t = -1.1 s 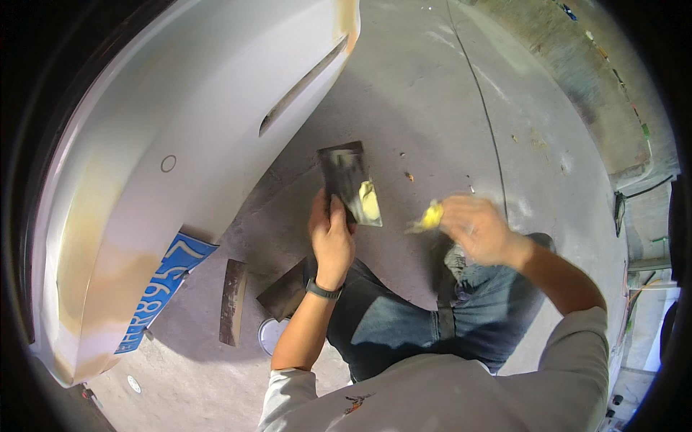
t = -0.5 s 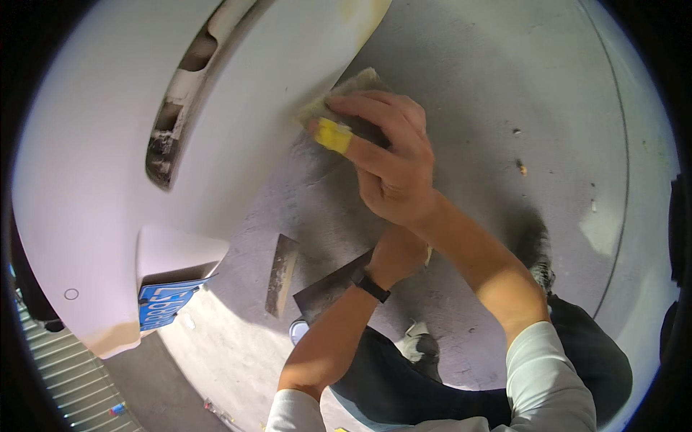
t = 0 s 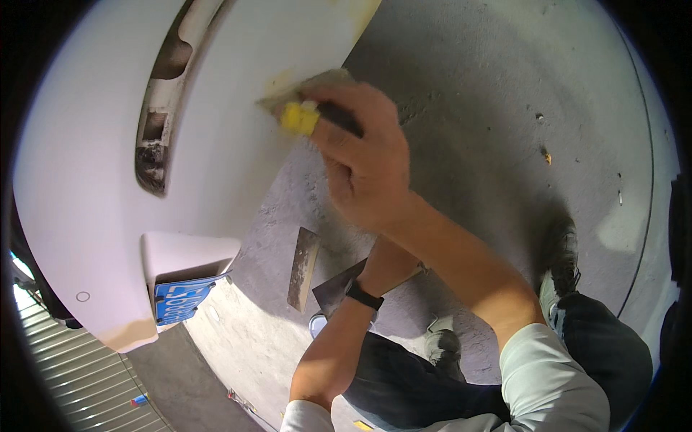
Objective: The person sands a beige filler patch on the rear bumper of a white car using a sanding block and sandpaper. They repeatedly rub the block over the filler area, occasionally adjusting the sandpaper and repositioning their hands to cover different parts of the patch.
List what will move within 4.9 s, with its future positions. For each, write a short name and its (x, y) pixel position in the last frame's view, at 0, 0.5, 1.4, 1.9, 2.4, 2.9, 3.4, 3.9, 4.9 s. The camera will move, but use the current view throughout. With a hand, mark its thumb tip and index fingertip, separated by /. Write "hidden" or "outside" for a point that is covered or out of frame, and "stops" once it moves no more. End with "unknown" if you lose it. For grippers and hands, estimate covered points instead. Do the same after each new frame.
dark metal plate with beige filler blob: hidden hidden (427, 256) (405, 242) (374, 213) (327, 214) (333, 211) (379, 213) (379, 203)
flat metal putty spreader: (314, 95) (312, 80) (348, 131) (308, 124) (326, 148) (384, 207) (379, 209) (243, 151) (202, 131)
left hand: (422, 251)/(421, 227) (422, 251)/(420, 231) (422, 239)/(424, 228) (393, 245)/(390, 240) (360, 235)/(369, 221) (314, 237)/(321, 216) (325, 234)/(322, 219) (362, 218)/(356, 205) (369, 217)/(367, 205)
right hand: (326, 132)/(289, 119) (323, 128)/(291, 116) (354, 157)/(332, 149) (322, 158)/(287, 163) (360, 183)/(339, 175) (398, 218)/(379, 216) (404, 222)/(381, 230) (273, 240)/(263, 233) (248, 213)/(244, 194)

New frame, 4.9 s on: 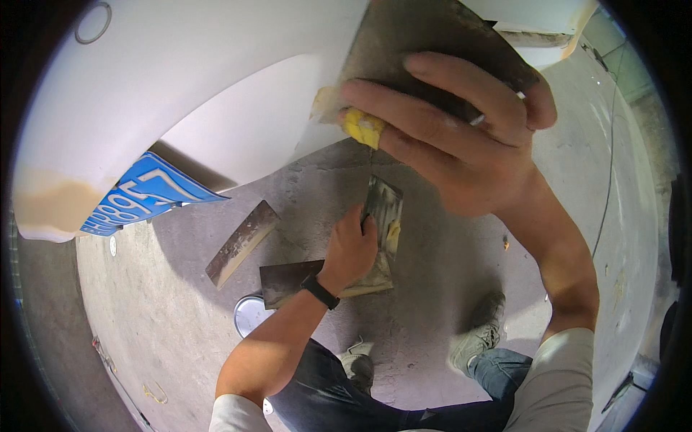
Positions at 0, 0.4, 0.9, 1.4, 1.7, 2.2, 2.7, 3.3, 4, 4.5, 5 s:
dark metal plate with beige filler blob: (383, 214) (388, 216) hidden hidden hidden (390, 181) (402, 199) (398, 207) (392, 183) (382, 199) (374, 212)
flat metal putty spreader: (427, 59) (411, 66) (396, 109) (389, 101) (399, 124) (421, 188) (457, 190) (388, 129) (417, 199) (429, 222) (408, 169)
left hand: (371, 221)/(366, 210) (376, 221)/(367, 206) (379, 225)/(376, 216) (377, 227)/(375, 219) (380, 227)/(377, 214) (366, 211)/(373, 198) (380, 206)/(391, 208) (378, 207)/(386, 217) (366, 204)/(376, 206) (365, 206)/(369, 196) (364, 220)/(360, 209)
right hand: (384, 149)/(389, 131) (376, 150)/(378, 130) (352, 163)/(344, 148) (359, 162)/(341, 145) (365, 172)/(345, 154) (424, 236)/(403, 218) (467, 201)/(467, 179) (410, 142)/(429, 123) (431, 232)/(430, 220) (441, 243)/(429, 238) (386, 223)/(378, 217)

